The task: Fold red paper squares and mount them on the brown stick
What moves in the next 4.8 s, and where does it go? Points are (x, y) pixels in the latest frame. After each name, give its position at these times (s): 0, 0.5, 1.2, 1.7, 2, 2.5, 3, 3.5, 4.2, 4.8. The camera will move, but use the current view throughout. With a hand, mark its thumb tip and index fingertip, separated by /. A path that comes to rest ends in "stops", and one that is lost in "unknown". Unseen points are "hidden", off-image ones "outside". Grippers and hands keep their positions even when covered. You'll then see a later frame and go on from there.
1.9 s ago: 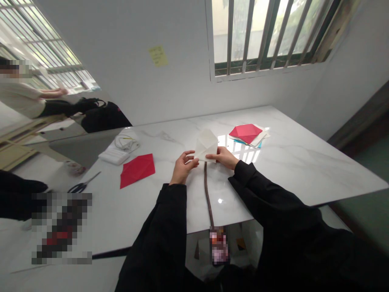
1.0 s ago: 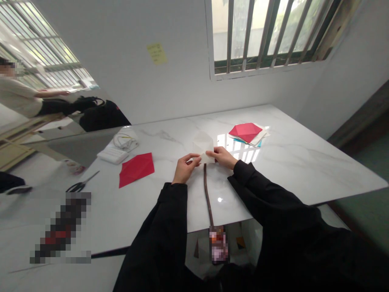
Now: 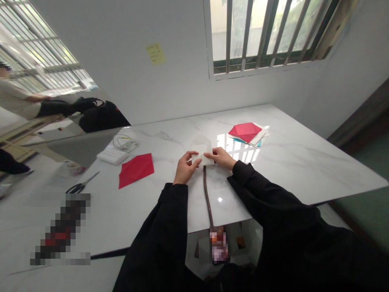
cream-white folded paper: (202, 152) (201, 151) (200, 151) (201, 151) (203, 147) (205, 145) (207, 143) (206, 144) (205, 144) (200, 150)
right hand: (203, 154)/(207, 160) (201, 157)/(205, 161) (202, 159)/(203, 160) (202, 158)/(203, 160) (204, 154)/(204, 155) (205, 151)/(205, 152) (207, 149)/(207, 151) (206, 149)/(207, 152) (206, 150)/(206, 152) (203, 157)/(204, 159)

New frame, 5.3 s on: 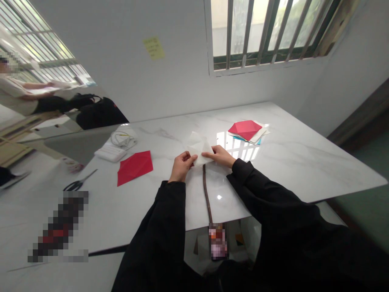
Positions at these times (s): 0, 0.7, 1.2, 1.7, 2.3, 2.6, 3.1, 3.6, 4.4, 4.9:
cream-white folded paper: (199, 149) (200, 150) (199, 151) (199, 154) (198, 154) (197, 153) (199, 154) (201, 156) stops
left hand: (199, 155)/(194, 158) (200, 156)/(198, 153) (195, 152)/(191, 156) (199, 156)/(194, 148) (196, 154)/(193, 149) (195, 154)/(191, 149) (199, 157)/(196, 149) (195, 153)/(191, 147) stops

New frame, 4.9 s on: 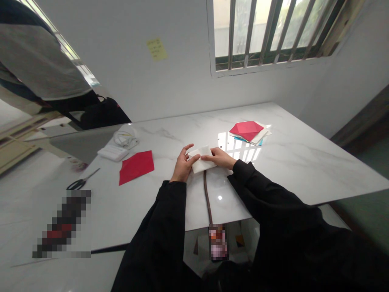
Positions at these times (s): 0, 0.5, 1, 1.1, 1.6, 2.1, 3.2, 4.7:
cream-white folded paper: (202, 159) (202, 156) (200, 156) (200, 156) (200, 156) (202, 151) (196, 153) (196, 155)
left hand: (201, 155)/(193, 145) (201, 157)/(195, 149) (200, 155)/(198, 153) (199, 155)/(198, 153) (200, 155)/(197, 153) (202, 156)/(199, 151) (196, 152)/(193, 151) (198, 155)/(194, 153)
right hand: (200, 158)/(200, 159) (202, 155)/(203, 158) (202, 150)/(204, 157) (202, 148)/(205, 156) (200, 154)/(203, 157) (203, 150)/(205, 152) (223, 144)/(221, 142) (210, 146)/(212, 147)

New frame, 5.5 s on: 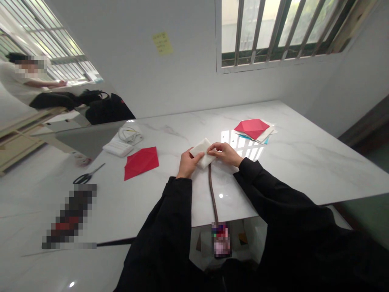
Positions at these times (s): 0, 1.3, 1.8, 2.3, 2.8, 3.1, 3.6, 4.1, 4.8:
right hand: (208, 153)/(208, 154) (207, 154)/(206, 154) (206, 152)/(206, 153) (205, 151)/(209, 138) (206, 152)/(209, 152) (206, 152)/(208, 151) (206, 152)/(208, 152) (206, 152)/(208, 153) (205, 149)/(206, 148)

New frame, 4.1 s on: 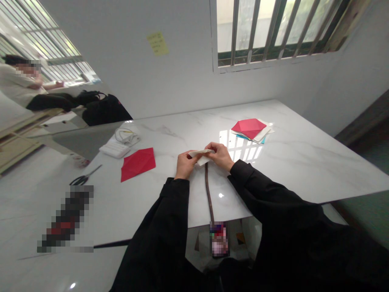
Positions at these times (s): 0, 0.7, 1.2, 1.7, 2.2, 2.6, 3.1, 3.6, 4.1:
cream-white folded paper: (202, 156) (203, 153) (216, 141) (212, 145) (214, 141) (214, 142) (214, 148) (219, 147) (220, 152)
brown stick: (208, 191) (208, 191) (208, 191) (207, 191) (206, 187) (206, 181) (214, 181) (206, 181) (206, 181)
left hand: (204, 153)/(202, 155) (200, 149)/(198, 147) (201, 153)/(201, 150) (208, 154)/(206, 153) (205, 144)/(205, 141) (207, 144)/(207, 141) (207, 144)/(207, 144) (209, 146)/(210, 146) (209, 147)/(210, 148)
right hand: (203, 153)/(205, 153) (202, 150)/(203, 148) (215, 140)/(216, 137) (212, 146)/(211, 142) (213, 144)/(211, 141) (215, 144)/(209, 141) (214, 147)/(210, 144) (216, 147)/(219, 149) (217, 151)/(220, 151)

